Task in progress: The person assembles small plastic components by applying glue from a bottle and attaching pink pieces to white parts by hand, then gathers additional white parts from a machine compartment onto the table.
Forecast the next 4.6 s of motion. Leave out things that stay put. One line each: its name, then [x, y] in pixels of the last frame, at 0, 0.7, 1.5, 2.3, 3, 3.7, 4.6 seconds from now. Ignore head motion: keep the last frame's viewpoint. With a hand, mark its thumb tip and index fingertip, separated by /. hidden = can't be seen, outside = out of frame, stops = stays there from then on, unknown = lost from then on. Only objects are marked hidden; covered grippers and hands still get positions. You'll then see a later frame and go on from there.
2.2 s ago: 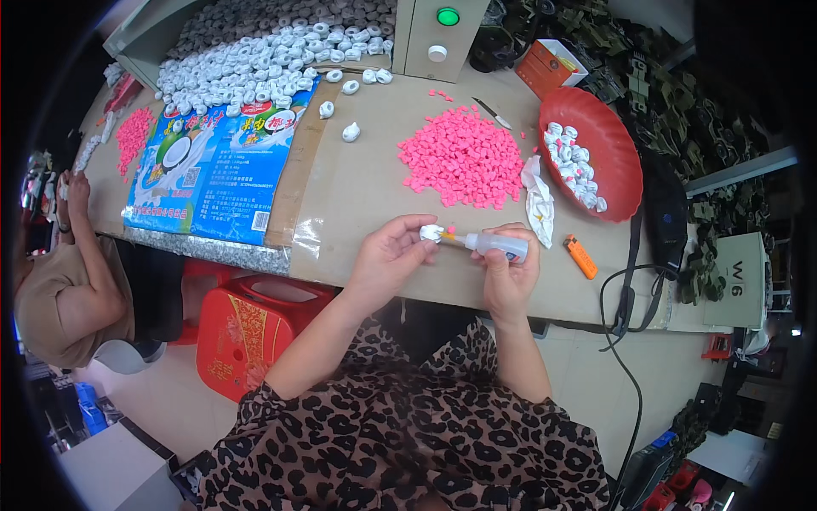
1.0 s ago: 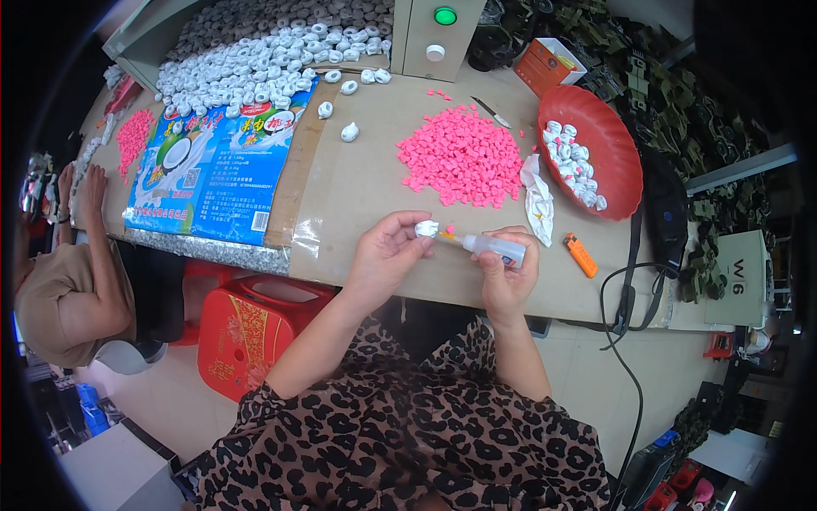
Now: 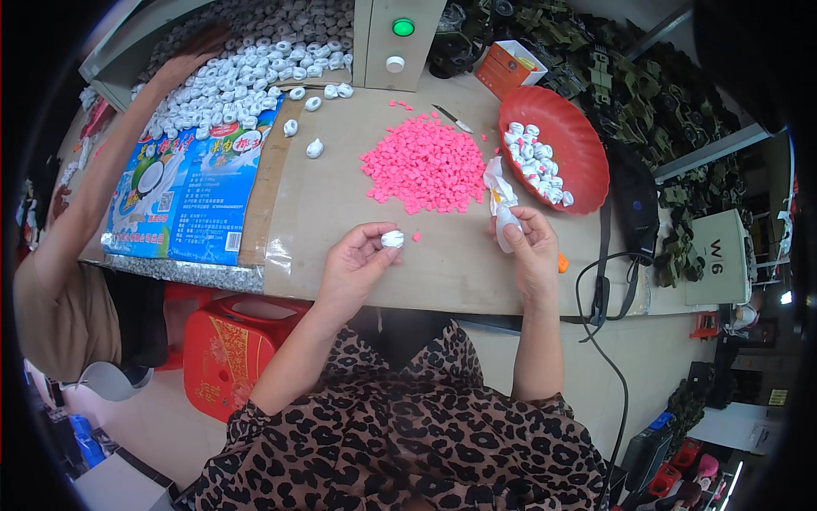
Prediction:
clear glue bottle with yellow nozzle: [507, 227] [472, 218] [454, 251] [443, 247] [437, 250] [454, 222] [458, 241]
small white plastic part: [392, 239] [396, 239] [401, 243] [396, 244] [391, 245] [319, 145] [359, 251]
small white plastic part: [314, 148] [314, 148] [314, 148] [314, 148] [314, 148] hidden [385, 232]
left hand: [395, 250]/[397, 231] [398, 252]/[400, 230] [403, 256]/[409, 231] [399, 255]/[408, 235] [393, 251]/[399, 234] [336, 142]/[309, 147] [390, 246]/[393, 225]
right hand: [506, 228]/[506, 210] [465, 215]/[464, 208] [418, 256]/[419, 249] [407, 248]/[413, 241] [407, 253]/[404, 246] [457, 223]/[456, 207] [460, 246]/[465, 230]

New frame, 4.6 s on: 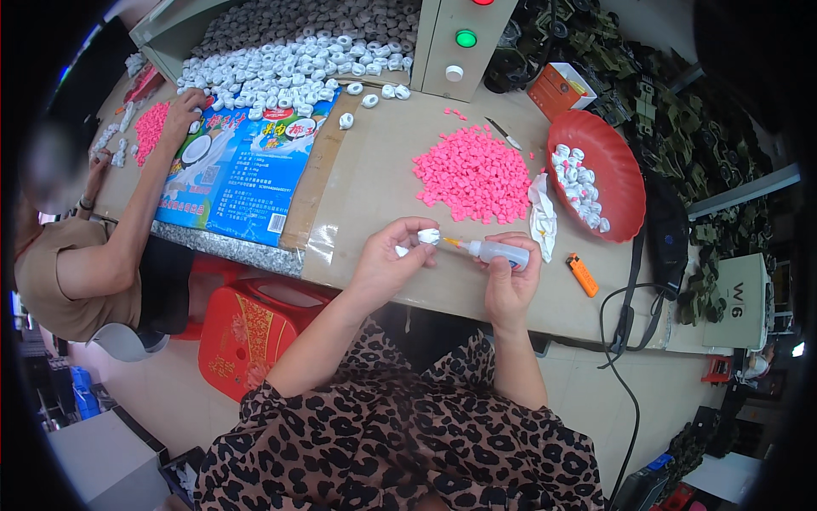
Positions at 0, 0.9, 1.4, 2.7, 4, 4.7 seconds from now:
right hand: [500, 258]/[506, 243] [487, 261]/[499, 245] [482, 265]/[499, 247] [478, 271]/[499, 254] [508, 259]/[515, 247] [477, 252]/[475, 243]

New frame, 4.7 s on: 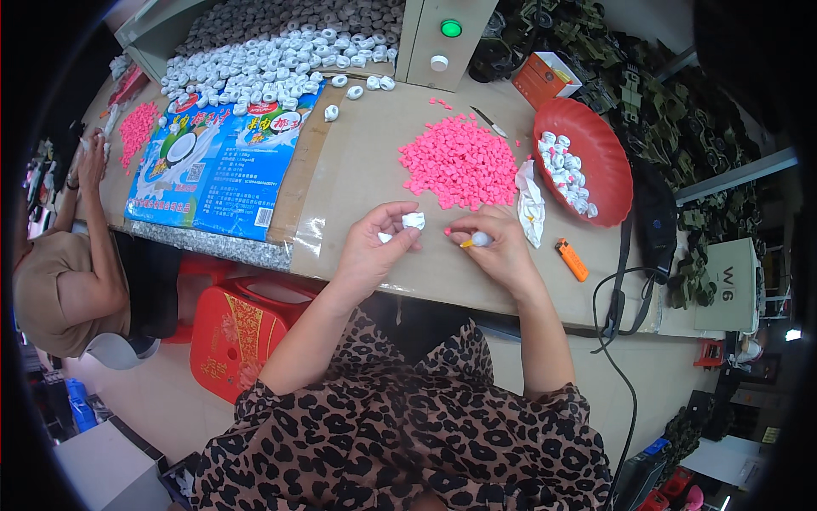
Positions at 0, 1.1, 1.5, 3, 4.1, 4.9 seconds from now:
clear glue bottle with yellow nozzle: [481, 239] [469, 235] [469, 234] [466, 247] [464, 254] [437, 267]
small white plastic part: [384, 236] [393, 248] hidden [394, 249] [396, 250] [387, 240]
small white plastic part: [412, 221] [425, 233] hidden [423, 232] [426, 233] [415, 224]
tiny pink plastic piece: [448, 231] [428, 241] [428, 239] [428, 235] [430, 235] hidden
left hand: [419, 232]/[420, 210] [425, 248]/[434, 225] unknown
right hand: [467, 240]/[465, 231] [437, 243]/[452, 235] [437, 241]/[451, 234] [438, 244]/[442, 238] [441, 247]/[445, 237] [434, 255]/[427, 229]

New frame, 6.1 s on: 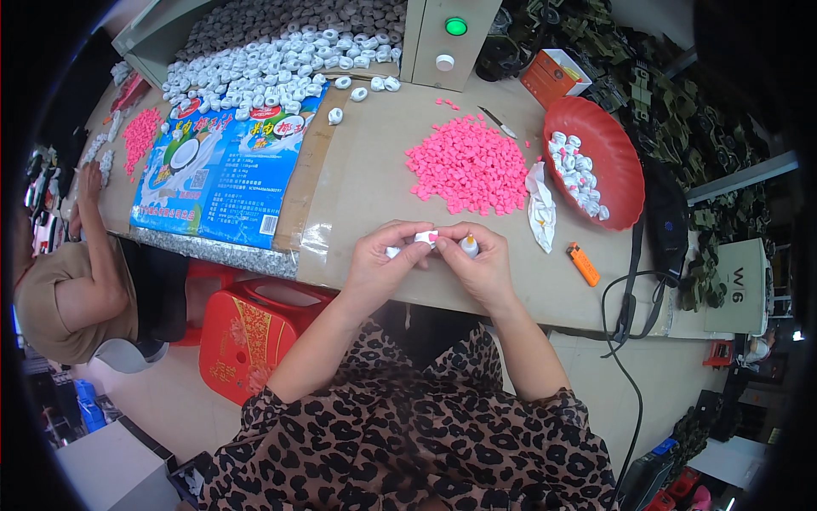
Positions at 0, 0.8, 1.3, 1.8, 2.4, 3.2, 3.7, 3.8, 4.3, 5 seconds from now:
clear glue bottle with yellow nozzle: [470, 247] [471, 244] [468, 255] [466, 249] [538, 233] [504, 222] [520, 218] [520, 219] [507, 237] [476, 243]
small white plastic part: [393, 252] [394, 254] [393, 255] [394, 254] [379, 241] [382, 243] [383, 244] [383, 244] [388, 246] [393, 255]
small white plastic part: [425, 238] [427, 241] [426, 242] [428, 238] [412, 220] [416, 224] [417, 225] [417, 225] [424, 229] [430, 241]
tiny pink plastic piece: [433, 236] [435, 240] [434, 245] [440, 238] [451, 232] [451, 232] [451, 232] [451, 232] [451, 232] hidden
tiny pink plastic piece: hidden hidden hidden hidden hidden hidden [487, 218] [487, 218] [469, 230] [435, 245]
left hand: [427, 247]/[432, 229] [426, 249]/[435, 230] [427, 254]/[437, 234] [429, 251]/[431, 230] [414, 235]/[414, 208] [417, 238]/[418, 212] unknown
right hand: [442, 243]/[440, 238] [443, 246]/[441, 240] [442, 254]/[441, 243] [442, 248]/[441, 237] [517, 223]/[516, 223] [489, 227]/[500, 223] [499, 222]/[502, 214] [501, 222]/[504, 214] [477, 235]/[479, 229] [445, 245]/[452, 241]

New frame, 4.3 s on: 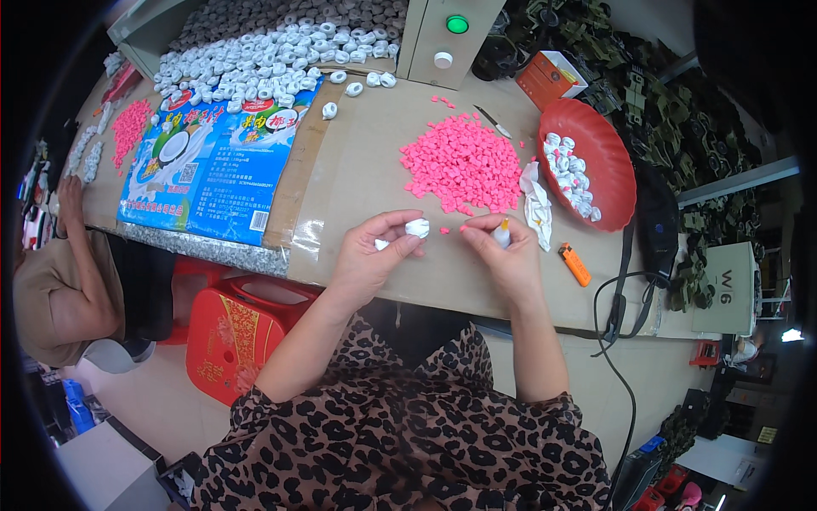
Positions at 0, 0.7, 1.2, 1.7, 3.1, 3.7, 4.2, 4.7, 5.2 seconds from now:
clear glue bottle with yellow nozzle: [500, 236] [470, 242] [461, 242] [457, 245] [521, 259] [605, 271] [605, 257] [613, 255] [498, 245]
small white plastic part: [417, 227] [424, 240] [418, 233] [413, 236] [395, 217] [391, 218] [399, 222] [404, 225] [408, 229]
tiny pink plastic piece: [444, 230] hidden hidden hidden [499, 233] hidden hidden hidden [592, 253]
tiny pink plastic piece: [462, 229] [429, 243] [423, 235] [417, 240] [397, 216] [392, 216] [402, 223] [407, 226] [413, 230]
left hand: [416, 240]/[421, 216] [423, 252]/[432, 231] [419, 245]/[429, 228] [415, 244]/[424, 227] [390, 221]/[398, 201] [385, 221]/[391, 202] [396, 228]/[405, 209] unknown
right hand: [470, 234]/[472, 228] [439, 244]/[446, 240] [433, 240]/[432, 234] [430, 242]/[426, 235] [508, 236]/[500, 237] [601, 259]/[601, 265] [604, 254]/[605, 253] [607, 250]/[606, 257] [479, 231]/[472, 241]

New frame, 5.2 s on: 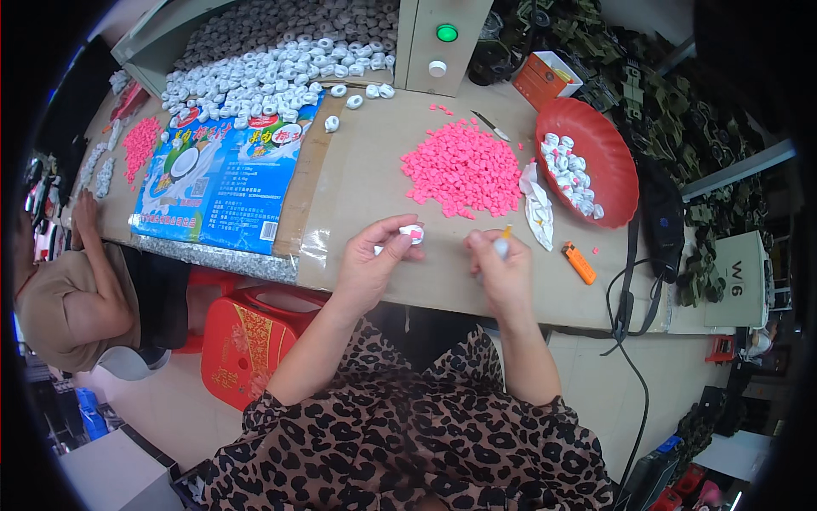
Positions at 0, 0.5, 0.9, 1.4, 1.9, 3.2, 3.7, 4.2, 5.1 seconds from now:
clear glue bottle with yellow nozzle: [500, 247] [462, 255] [459, 255] [467, 242] [473, 245] [491, 249] stops
small white plastic part: [411, 234] [417, 240] [416, 245] [386, 229] [332, 124] [399, 251] stops
small white plastic part: [332, 124] [332, 124] [332, 124] [332, 124] hidden [420, 237] stops
tiny pink plastic piece: [416, 235] [422, 245] [422, 249] [382, 231] hidden hidden hidden hidden hidden
left hand: [407, 239]/[414, 221] [417, 249]/[426, 231] [416, 252]/[426, 237] [379, 215]/[396, 209] [333, 121]/[315, 125] [427, 252]/[422, 231] stops
right hand: [481, 234]/[475, 244] [434, 249]/[433, 238] [431, 251]/[427, 244] [473, 238]/[475, 218] [482, 242]/[476, 225] [493, 255]/[499, 240] [484, 255]/[493, 240] unknown

